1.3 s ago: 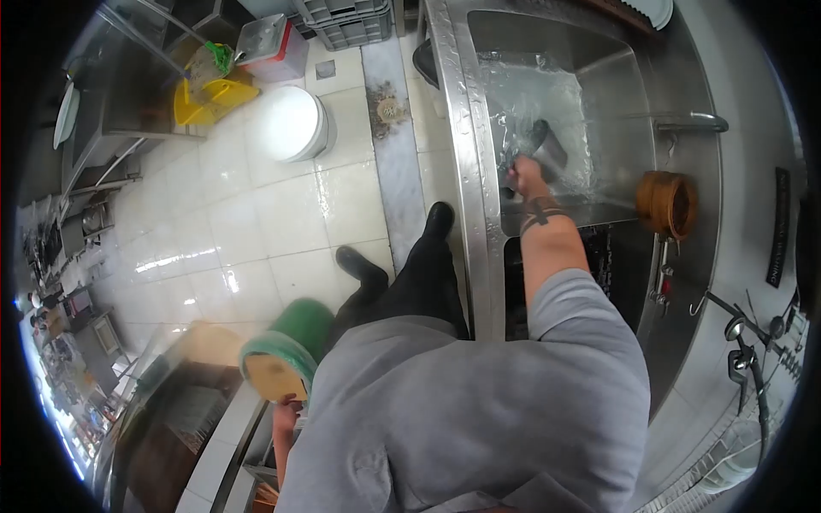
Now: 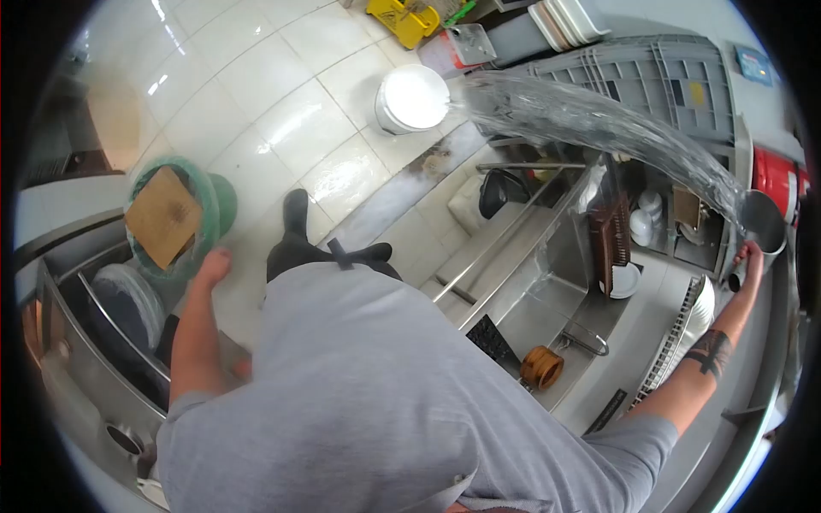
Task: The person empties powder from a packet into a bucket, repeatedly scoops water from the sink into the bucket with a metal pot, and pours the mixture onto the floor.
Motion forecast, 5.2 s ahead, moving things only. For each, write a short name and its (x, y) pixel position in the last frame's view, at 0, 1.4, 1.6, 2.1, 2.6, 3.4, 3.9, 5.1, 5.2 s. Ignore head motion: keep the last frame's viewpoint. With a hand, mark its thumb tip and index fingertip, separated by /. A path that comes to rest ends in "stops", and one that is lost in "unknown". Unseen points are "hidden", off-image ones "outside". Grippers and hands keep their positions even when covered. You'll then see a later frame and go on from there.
metal pot with handle: (762, 223) (523, 278) (574, 274) (698, 234) (746, 169) (526, 322) (540, 282) (753, 174) (768, 170)
left hand: (227, 261)/(229, 255) (257, 256)/(259, 241) (262, 244)/(265, 232) (235, 252)/(236, 244) (228, 268)/(230, 262) (252, 281)/(244, 275) (264, 236)/(264, 227) (235, 256)/(237, 252) (235, 255)/(238, 250)
right hand: (747, 238)/(747, 247) (513, 280)/(513, 286) (561, 282)/(559, 290) (683, 250)/(684, 258) (714, 189)/(712, 194) (507, 308)/(501, 309) (523, 278)/(521, 286) (724, 197)/(723, 201) (734, 198)/(737, 204)

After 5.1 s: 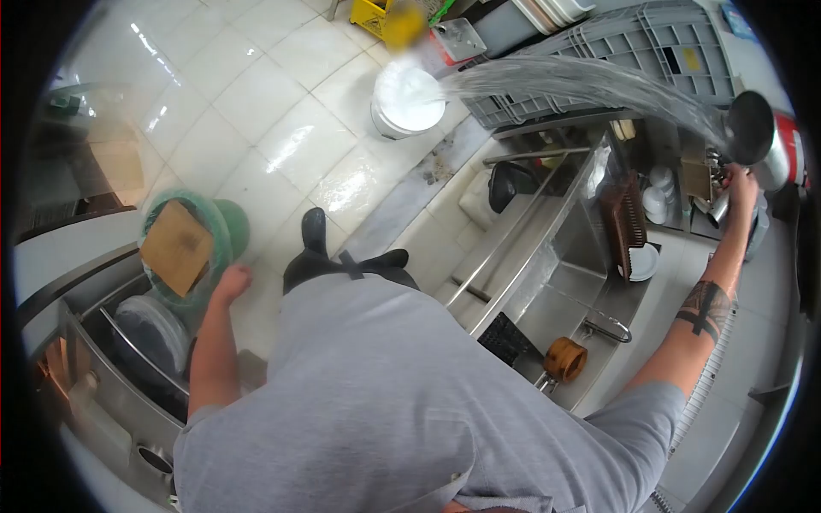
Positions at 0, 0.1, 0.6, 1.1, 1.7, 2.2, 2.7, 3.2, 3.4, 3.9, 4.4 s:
metal pot with handle: (758, 137) (772, 131) (577, 298) (534, 276) (626, 251) (726, 191) (784, 147) (586, 271) (533, 289) hidden hidden
left hand: (248, 279)/(250, 275) (248, 278)/(250, 273) (253, 292)/(256, 291) (274, 297)/(272, 284) (240, 272)/(247, 262) (245, 291)/(248, 281) (252, 293)/(254, 287) (252, 311)/(255, 301) (242, 315)/(244, 306) (238, 285)/(241, 276) (202, 252)/(202, 252)
right hand: (732, 166)/(731, 171) (741, 166)/(746, 172) (559, 297)/(552, 299) (518, 267)/(518, 268) (610, 262)/(608, 270) (714, 204)/(717, 214) (756, 164)/(756, 170) (571, 265)/(568, 268) (530, 284)/(527, 285) (579, 226)/(583, 226) (372, 137)/(375, 132)

